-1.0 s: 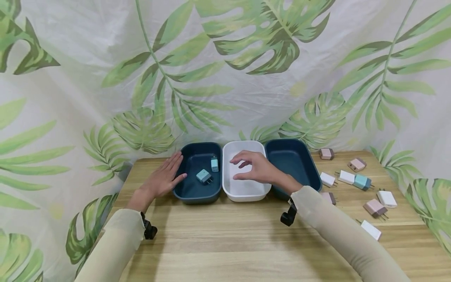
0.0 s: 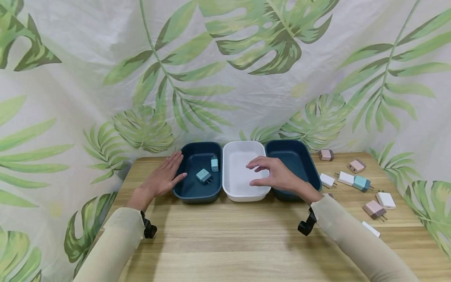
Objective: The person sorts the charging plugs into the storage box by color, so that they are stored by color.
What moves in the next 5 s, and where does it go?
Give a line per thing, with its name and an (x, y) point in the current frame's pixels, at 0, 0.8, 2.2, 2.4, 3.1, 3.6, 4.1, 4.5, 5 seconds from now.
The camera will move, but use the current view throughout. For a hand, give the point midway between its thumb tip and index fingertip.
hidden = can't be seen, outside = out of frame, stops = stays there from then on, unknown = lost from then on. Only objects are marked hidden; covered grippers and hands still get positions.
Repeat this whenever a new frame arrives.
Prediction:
right hand: (241, 175) (258, 174) (284, 173) (287, 173) (301, 170) (309, 170) (318, 171) (324, 173) (335, 174)

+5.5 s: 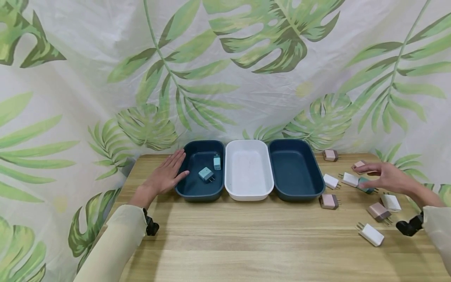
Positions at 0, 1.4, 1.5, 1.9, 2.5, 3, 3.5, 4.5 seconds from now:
teal charging plug: (366, 186) (366, 186) (366, 186) (366, 186) (366, 185) (367, 186) (367, 183) (355, 173)
right hand: (346, 177) (351, 184) (351, 184) (351, 184) (351, 183) (353, 184) (356, 181) (344, 172)

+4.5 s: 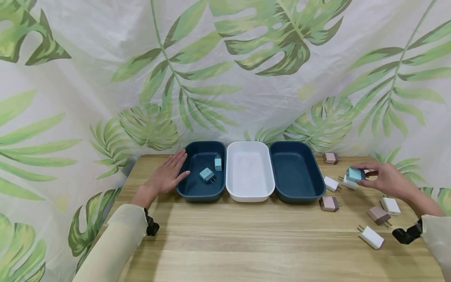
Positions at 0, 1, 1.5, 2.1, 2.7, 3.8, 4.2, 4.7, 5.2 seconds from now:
teal charging plug: (356, 175) (333, 171) (321, 173) (308, 174) (297, 174) (275, 176) (268, 176) (257, 176) (244, 174)
right hand: (344, 175) (321, 172) (310, 174) (297, 174) (286, 174) (264, 177) (257, 177) (246, 176) (234, 175)

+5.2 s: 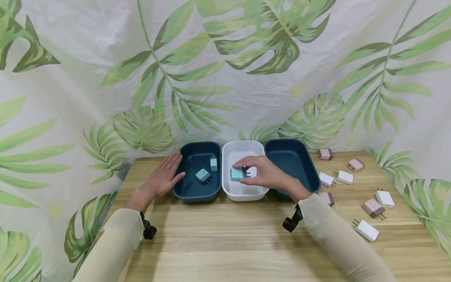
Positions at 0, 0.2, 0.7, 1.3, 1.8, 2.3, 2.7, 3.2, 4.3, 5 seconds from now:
teal charging plug: (239, 173) (234, 173) (222, 174) (209, 175) (208, 178) (208, 180) (208, 182) (202, 191) stops
right hand: (228, 174) (223, 174) (212, 174) (199, 174) (198, 177) (198, 179) (199, 181) (199, 181) (215, 177) (239, 177)

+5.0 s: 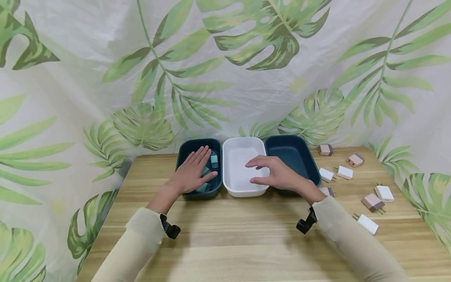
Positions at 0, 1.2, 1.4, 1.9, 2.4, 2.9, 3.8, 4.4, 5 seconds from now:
pink charging plug: (326, 193) (326, 193) (326, 193) (326, 193) (326, 193) (326, 193) (323, 194) (325, 194) (335, 189)
left hand: (206, 161) (222, 160) (222, 161) unknown
right hand: (240, 174) (286, 175) (295, 174) (310, 175) (318, 182) (318, 189) (314, 194) (315, 196) (326, 190)

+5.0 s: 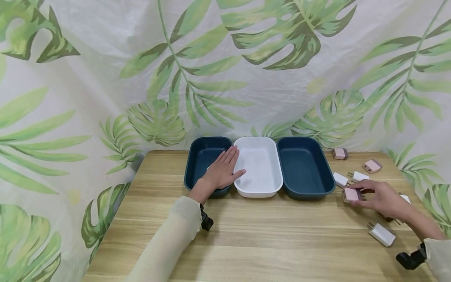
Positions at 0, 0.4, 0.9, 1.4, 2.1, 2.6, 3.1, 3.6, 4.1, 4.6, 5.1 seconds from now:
pink charging plug: (352, 195) (360, 187) (362, 178) (352, 171) (334, 166) (322, 162) (309, 160) (299, 160) (289, 157) (280, 155) (272, 154)
right hand: (340, 195) (349, 188) (351, 179) (341, 172) (323, 167) (311, 162) (298, 160) (288, 160) (278, 157) (268, 155) (259, 154)

